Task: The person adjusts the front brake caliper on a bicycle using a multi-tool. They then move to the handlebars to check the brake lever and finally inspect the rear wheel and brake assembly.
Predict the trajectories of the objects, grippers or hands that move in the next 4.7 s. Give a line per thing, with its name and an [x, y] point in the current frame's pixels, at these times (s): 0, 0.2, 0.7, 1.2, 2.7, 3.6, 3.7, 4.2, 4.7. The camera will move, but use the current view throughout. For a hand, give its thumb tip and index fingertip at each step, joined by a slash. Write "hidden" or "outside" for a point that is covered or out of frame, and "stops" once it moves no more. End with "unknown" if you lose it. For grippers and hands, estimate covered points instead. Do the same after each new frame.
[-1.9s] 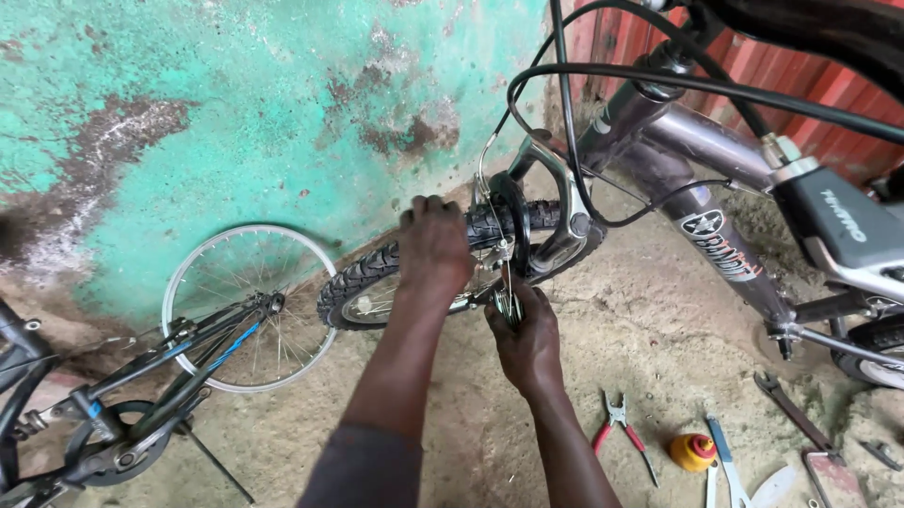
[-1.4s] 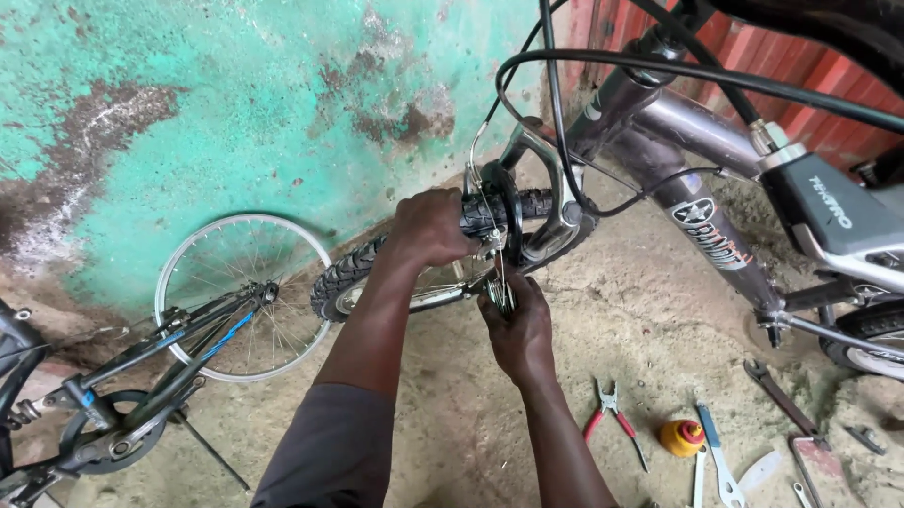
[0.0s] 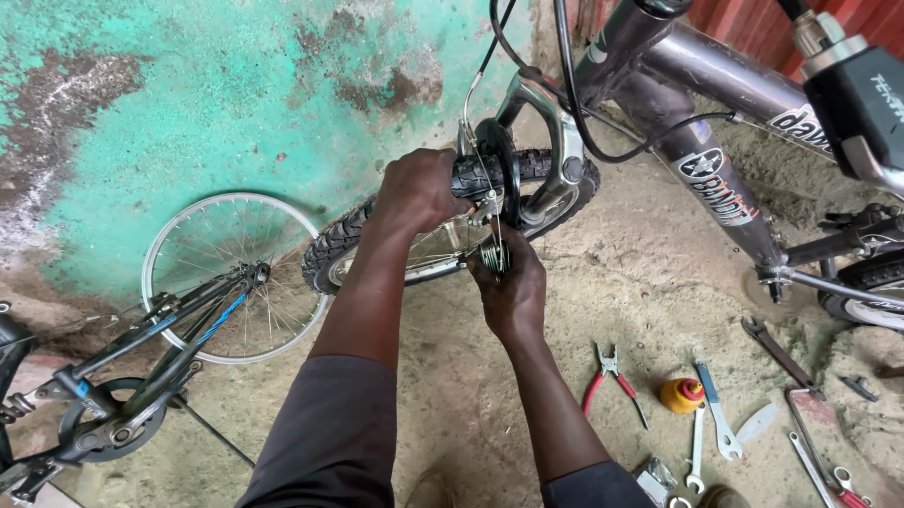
black folding multi-tool: [496, 257] [493, 258] [492, 257] [490, 261] [496, 280] [503, 276] [507, 277] [492, 263] [505, 262]
left hand: [462, 213]/[445, 171] [460, 215]/[441, 174] [451, 210]/[439, 181] [462, 210]/[442, 193] stops
right hand: [468, 262]/[489, 226] [467, 263]/[486, 226] [466, 264]/[487, 226] [469, 266]/[492, 226] [499, 245]/[485, 228] [515, 250]/[494, 256] [517, 247]/[491, 256] [452, 268]/[489, 246] [493, 250]/[494, 244]

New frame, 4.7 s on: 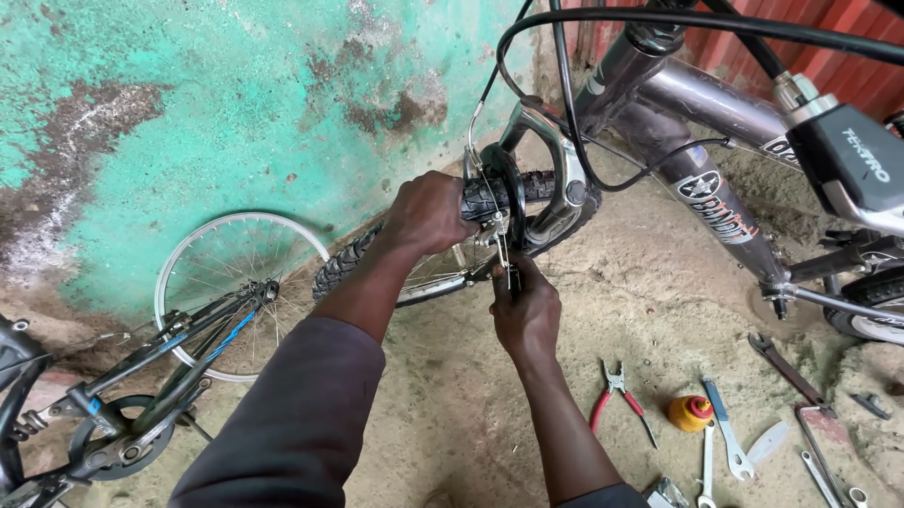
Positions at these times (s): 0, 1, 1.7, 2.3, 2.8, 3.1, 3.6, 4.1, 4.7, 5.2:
black folding multi-tool: [510, 279] [510, 273] [500, 283] [505, 280] [502, 285] [503, 303] [503, 308] [499, 301] [506, 272] [501, 275]
left hand: [470, 228]/[450, 216] [469, 231]/[446, 222] [462, 223]/[449, 222] [460, 229]/[444, 212] [466, 232]/[447, 221] [465, 232]/[447, 222] [463, 233]/[448, 219] [466, 272]/[473, 260] [484, 216]/[489, 226] [474, 223]/[474, 227]
right hand: [497, 268]/[499, 262] [500, 258]/[498, 260] [480, 279]/[500, 259] [484, 282]/[487, 274] [486, 276]/[485, 272] [489, 273]/[485, 271] [496, 268]/[485, 269] [493, 261]/[487, 265] [494, 275]/[512, 268] [490, 270]/[503, 275]

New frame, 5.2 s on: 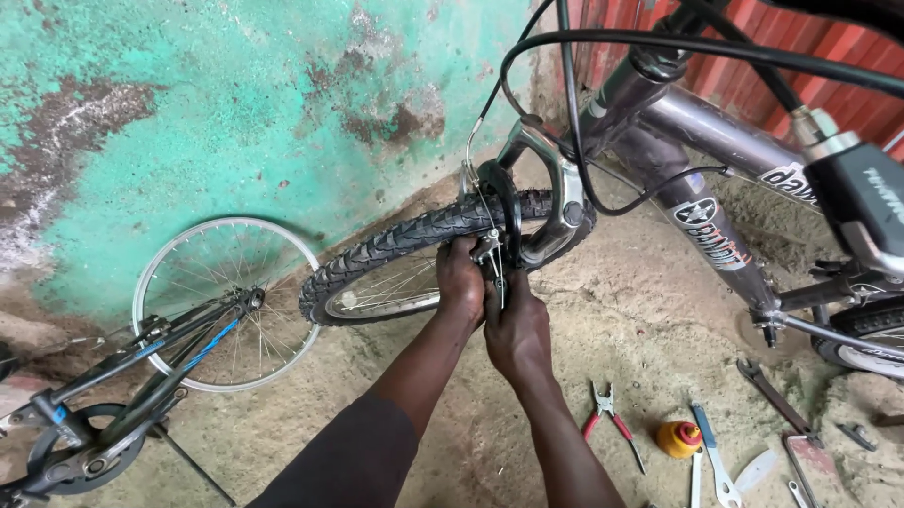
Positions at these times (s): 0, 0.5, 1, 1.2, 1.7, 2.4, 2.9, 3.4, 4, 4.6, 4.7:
black folding multi-tool: [496, 292] [491, 305] [492, 306] [491, 304] [487, 303] [489, 311] [492, 310] [492, 310] [504, 316] outside outside
left hand: [469, 236]/[469, 240] [465, 236]/[468, 240] [465, 235]/[470, 240] [469, 234]/[473, 237] [464, 237]/[466, 239] [465, 235]/[467, 239] [466, 236]/[469, 242] [474, 239]/[476, 238] [440, 281]/[414, 210] [409, 279]/[404, 234] [419, 276]/[405, 247]
right hand: [485, 287]/[498, 292] [501, 276]/[494, 290] [507, 273]/[495, 289] [503, 269]/[490, 283] [500, 275]/[485, 297] [503, 267]/[484, 293] [505, 266]/[479, 292] [509, 266]/[482, 291] [502, 276]/[483, 295] [518, 409]/[532, 383] [519, 405]/[525, 379]

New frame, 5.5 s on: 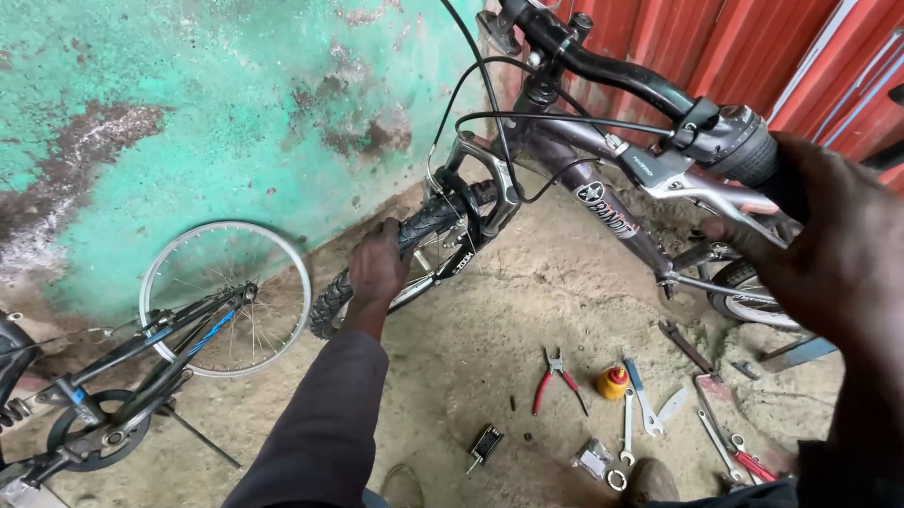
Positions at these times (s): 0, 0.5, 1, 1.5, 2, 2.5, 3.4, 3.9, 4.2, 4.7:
grey-purple Dawes Bandit bicycle: [590, 193] [591, 193] [588, 192] [592, 194] [612, 195] [627, 200] [586, 195] stops
left hand: [406, 254]/[392, 232] [406, 255]/[391, 235] [406, 253]/[391, 232] [403, 251]/[385, 230] [407, 238]/[398, 219] [403, 234]/[389, 209] [404, 254]/[389, 234] [426, 262]/[408, 244] [427, 263]/[409, 245] [456, 269]/[428, 254]
right hand: [710, 231]/[757, 160] [691, 271]/[794, 134] [676, 241]/[772, 149] [753, 195]/[769, 150] [748, 192]/[798, 128] [753, 182]/[817, 128] [755, 172]/[764, 118] [777, 151]/[797, 109] [781, 159]/[791, 114] [785, 145]/[820, 116]

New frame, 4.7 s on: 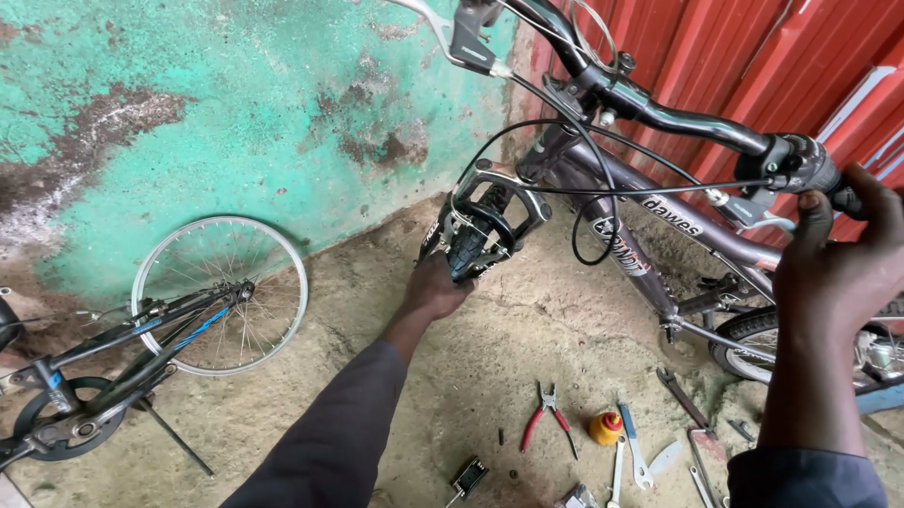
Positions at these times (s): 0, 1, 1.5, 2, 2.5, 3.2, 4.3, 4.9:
grey-purple Dawes Bandit bicycle: [607, 227] [606, 223] [612, 223] [664, 229] [628, 207] [609, 199] [594, 212] [600, 205]
left hand: [472, 285]/[446, 267] [468, 279]/[439, 256] [439, 260]/[393, 230] [534, 288]/[534, 199] [498, 156]/[479, 135] outside [414, 249]/[404, 236] [422, 227]/[396, 208]
right hand: [819, 201]/[857, 176] [831, 190]/[871, 172] [792, 240]/[818, 205] [684, 245]/[645, 205] [644, 209]/[680, 177] [620, 208]/[647, 200] [627, 207]/[651, 189] [627, 196]/[657, 171]

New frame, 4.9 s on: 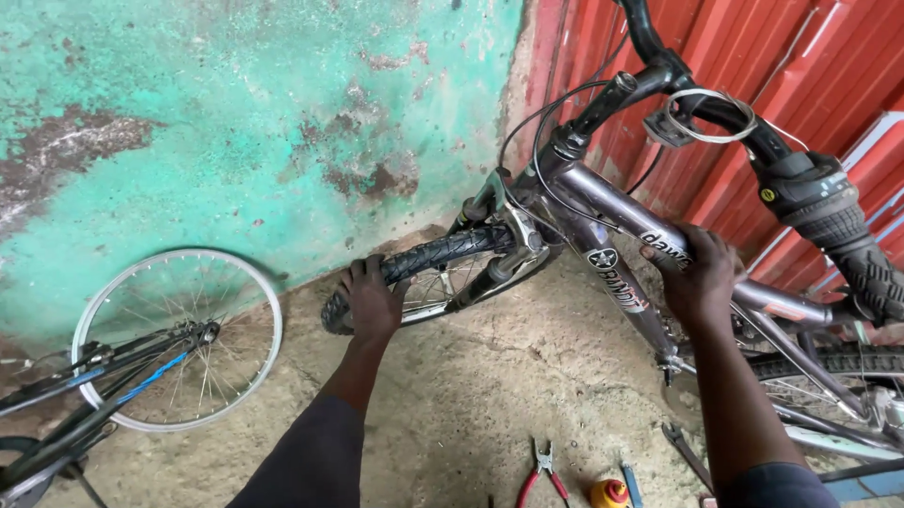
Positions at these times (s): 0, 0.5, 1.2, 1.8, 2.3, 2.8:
grey-purple Dawes Bandit bicycle: [603, 260] [594, 254] [592, 249] [589, 255] [572, 242] [597, 251]
left hand: [408, 279]/[380, 258] [387, 260]/[372, 237] [384, 248]/[357, 211] [488, 297]/[472, 288] [438, 291]/[427, 287] [451, 302]/[454, 271]
right hand: [634, 253]/[667, 225] [645, 241]/[665, 225] [650, 233]/[669, 221] [652, 239]/[672, 223] [678, 233]/[695, 215] [700, 235]/[712, 218]

